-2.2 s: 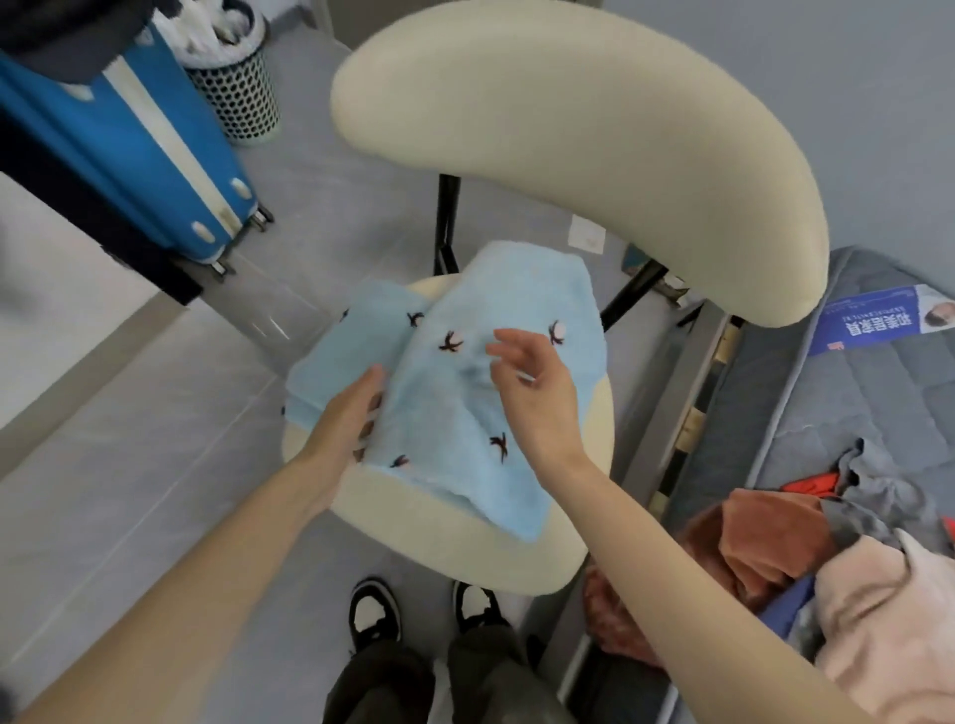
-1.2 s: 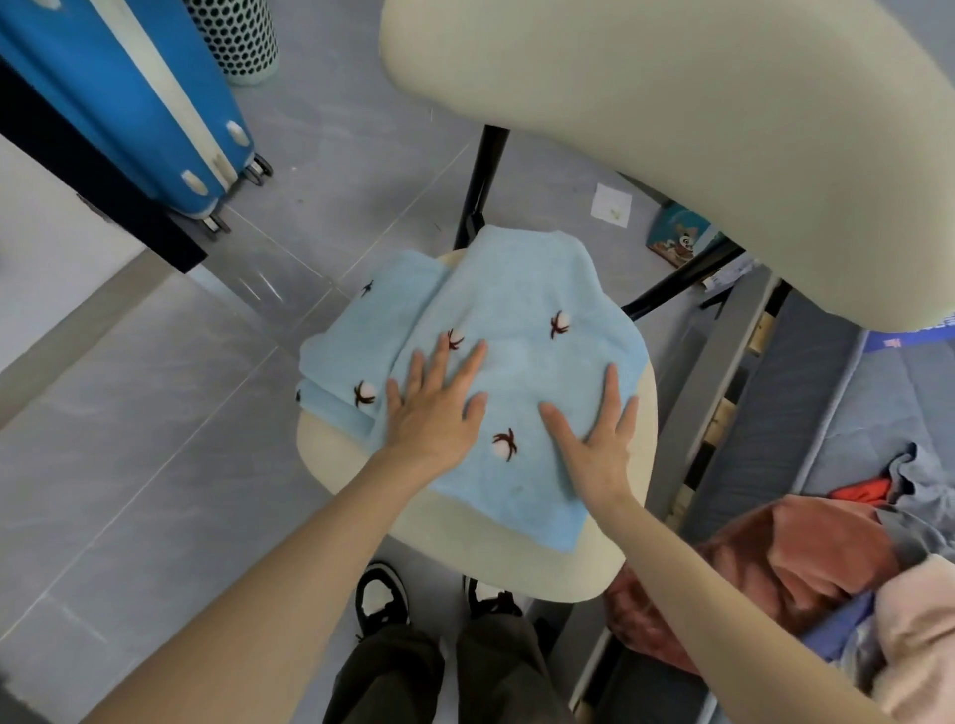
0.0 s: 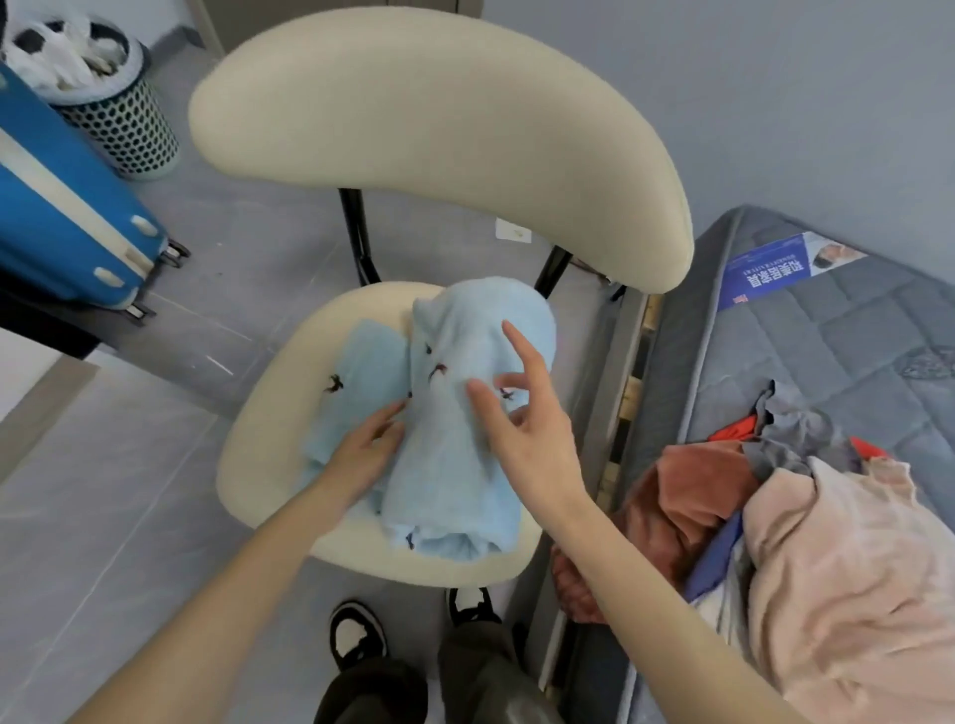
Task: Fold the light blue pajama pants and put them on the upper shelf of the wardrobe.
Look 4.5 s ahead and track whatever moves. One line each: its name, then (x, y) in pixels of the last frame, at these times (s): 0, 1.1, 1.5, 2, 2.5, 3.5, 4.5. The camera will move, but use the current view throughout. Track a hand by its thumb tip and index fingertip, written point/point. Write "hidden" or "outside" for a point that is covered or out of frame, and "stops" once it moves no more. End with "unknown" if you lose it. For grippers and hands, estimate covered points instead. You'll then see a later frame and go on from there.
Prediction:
light blue pajama pants: (445, 418) (388, 422) (394, 421) (409, 442) (347, 478) hidden hidden
left hand: (404, 416)/(414, 400) (355, 375)/(330, 327) (350, 371)/(306, 323) (368, 404)/(320, 359) (241, 463)/(176, 426) unknown
right hand: (471, 380)/(499, 326) (392, 397)/(411, 351) (407, 401)/(463, 363) (420, 407)/(462, 363) (344, 436)/(381, 356) unknown

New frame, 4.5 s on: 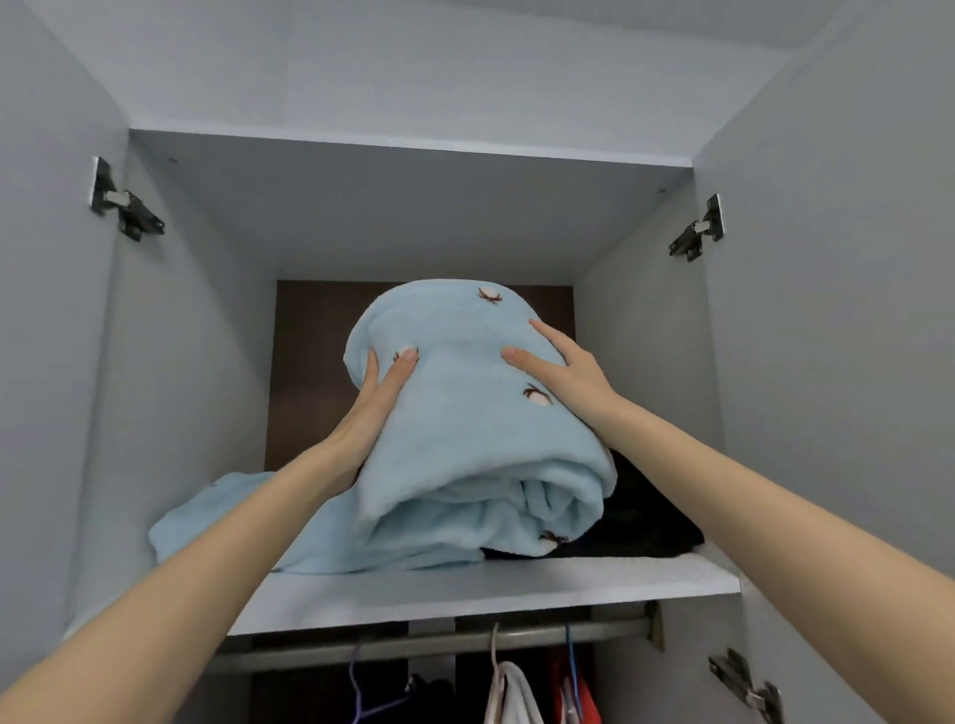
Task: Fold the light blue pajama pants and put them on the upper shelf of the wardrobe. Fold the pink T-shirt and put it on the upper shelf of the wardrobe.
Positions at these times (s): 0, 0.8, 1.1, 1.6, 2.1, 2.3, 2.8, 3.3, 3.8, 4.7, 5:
light blue pajama pants: (475, 421) (567, 453) (567, 458) (565, 473) (563, 452) (563, 452) (563, 452) (563, 452) (563, 452) hidden hidden
left hand: (411, 345)/(385, 335) (528, 404)/(504, 375) (533, 389)/(534, 385) (542, 420)/(543, 424) (535, 395)/(534, 379) (529, 410)/(529, 389) (499, 472)/(498, 436) outside/(621, 704) unknown
right hand: (503, 348)/(528, 317) (578, 413)/(597, 396) (561, 400)/(557, 391) (561, 421)/(560, 424) (572, 393)/(564, 378) (570, 406)/(559, 391) (567, 475)/(552, 456) outside unknown

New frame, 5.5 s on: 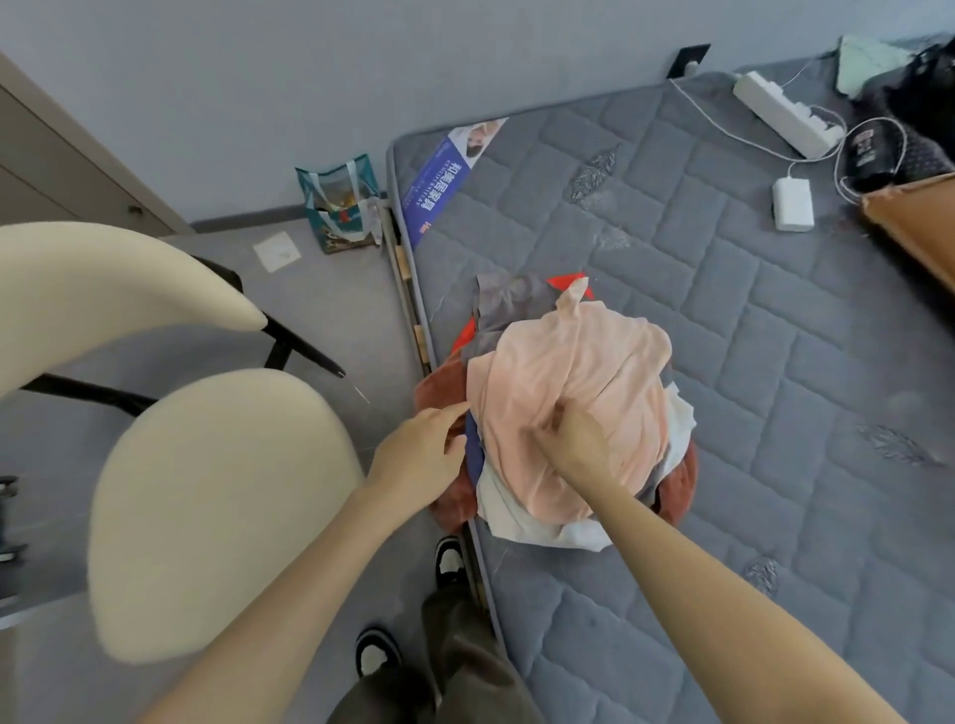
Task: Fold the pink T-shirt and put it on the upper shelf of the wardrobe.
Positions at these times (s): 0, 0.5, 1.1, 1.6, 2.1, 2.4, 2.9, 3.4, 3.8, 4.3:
pink T-shirt with cat print: (570, 396) (567, 405) (562, 407) (475, 391) outside hidden outside hidden hidden hidden
left hand: (463, 426)/(468, 389) (459, 425)/(465, 391) (546, 409)/(521, 389) (341, 358)/(340, 366) outside outside unknown
right hand: (533, 419)/(553, 413) (517, 516)/(521, 520) (602, 408)/(616, 419) (518, 335)/(541, 355) outside unknown

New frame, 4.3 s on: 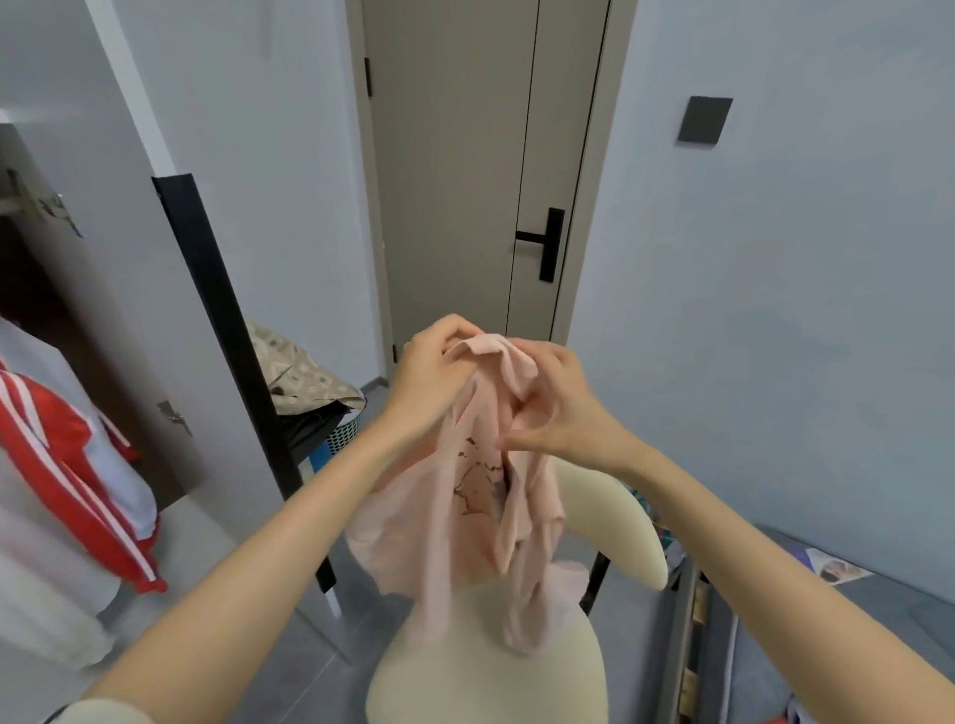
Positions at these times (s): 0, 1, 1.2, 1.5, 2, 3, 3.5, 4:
pink T-shirt with cat print: (470, 485) (513, 523) (495, 518) (470, 508) (459, 587) outside outside (495, 634)
left hand: (478, 351)/(488, 348) (405, 447)/(393, 444) (387, 408)/(385, 408) (409, 397)/(375, 386) (359, 390)/(355, 399) (331, 681)/(322, 687) (420, 602)/(404, 607) (438, 524)/(430, 539)
right hand: (497, 432)/(494, 353) (605, 361)/(591, 378) (643, 378)/(628, 395) (639, 396)/(627, 394) (669, 441)/(658, 448) outside (651, 655)/(633, 650) (600, 572)/(591, 574)

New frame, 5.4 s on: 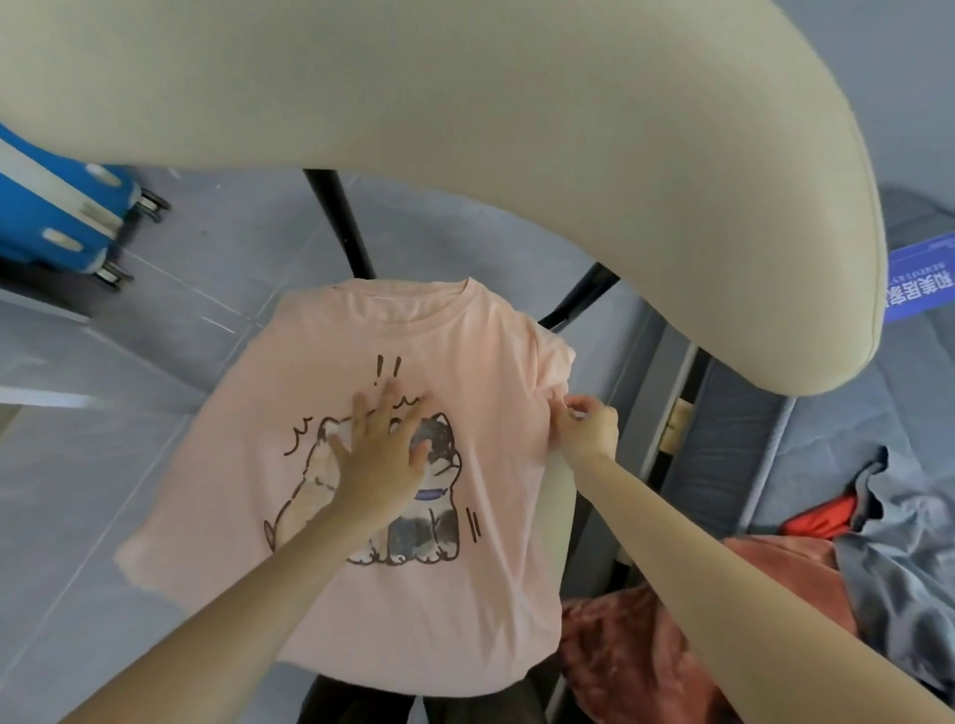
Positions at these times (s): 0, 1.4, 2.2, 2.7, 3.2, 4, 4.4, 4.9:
pink T-shirt with cat print: (388, 485) (384, 492) (370, 483) (382, 483) (385, 483) (371, 484) (343, 475) (328, 471)
left hand: (423, 432)/(429, 385) (424, 440)/(417, 433) (430, 507)/(430, 492) (469, 415)/(468, 428) (459, 435)/(443, 433) (309, 420)/(301, 403) (232, 422)/(201, 394) (213, 419)/(222, 416)
right hand: (556, 397)/(558, 402) (544, 453)/(526, 430) (542, 345)/(536, 312) (507, 505)/(534, 470) (550, 515)/(549, 510) (431, 406)/(408, 376) (279, 358)/(247, 321) (301, 349)/(289, 347)

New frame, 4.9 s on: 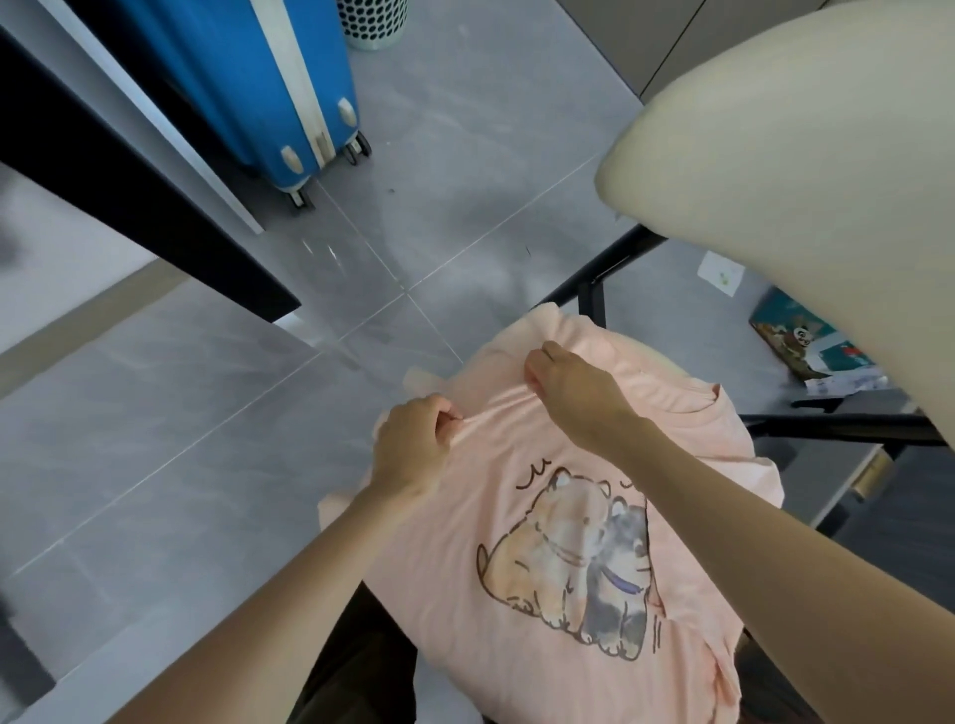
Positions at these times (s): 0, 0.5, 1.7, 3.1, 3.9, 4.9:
pink T-shirt with cat print: (552, 515) (564, 542) (518, 512) (576, 544) (570, 540) (583, 541)
left hand: (453, 417)/(458, 416) (477, 441)/(438, 421) (312, 384)/(303, 394) (481, 510)/(508, 499) (319, 588)/(346, 547) (563, 419)/(599, 395)
right hand: (548, 380)/(534, 372) (540, 420)/(541, 400) (439, 264)/(454, 258) (607, 454)/(600, 443) (460, 551)/(455, 532) (708, 480)/(715, 438)

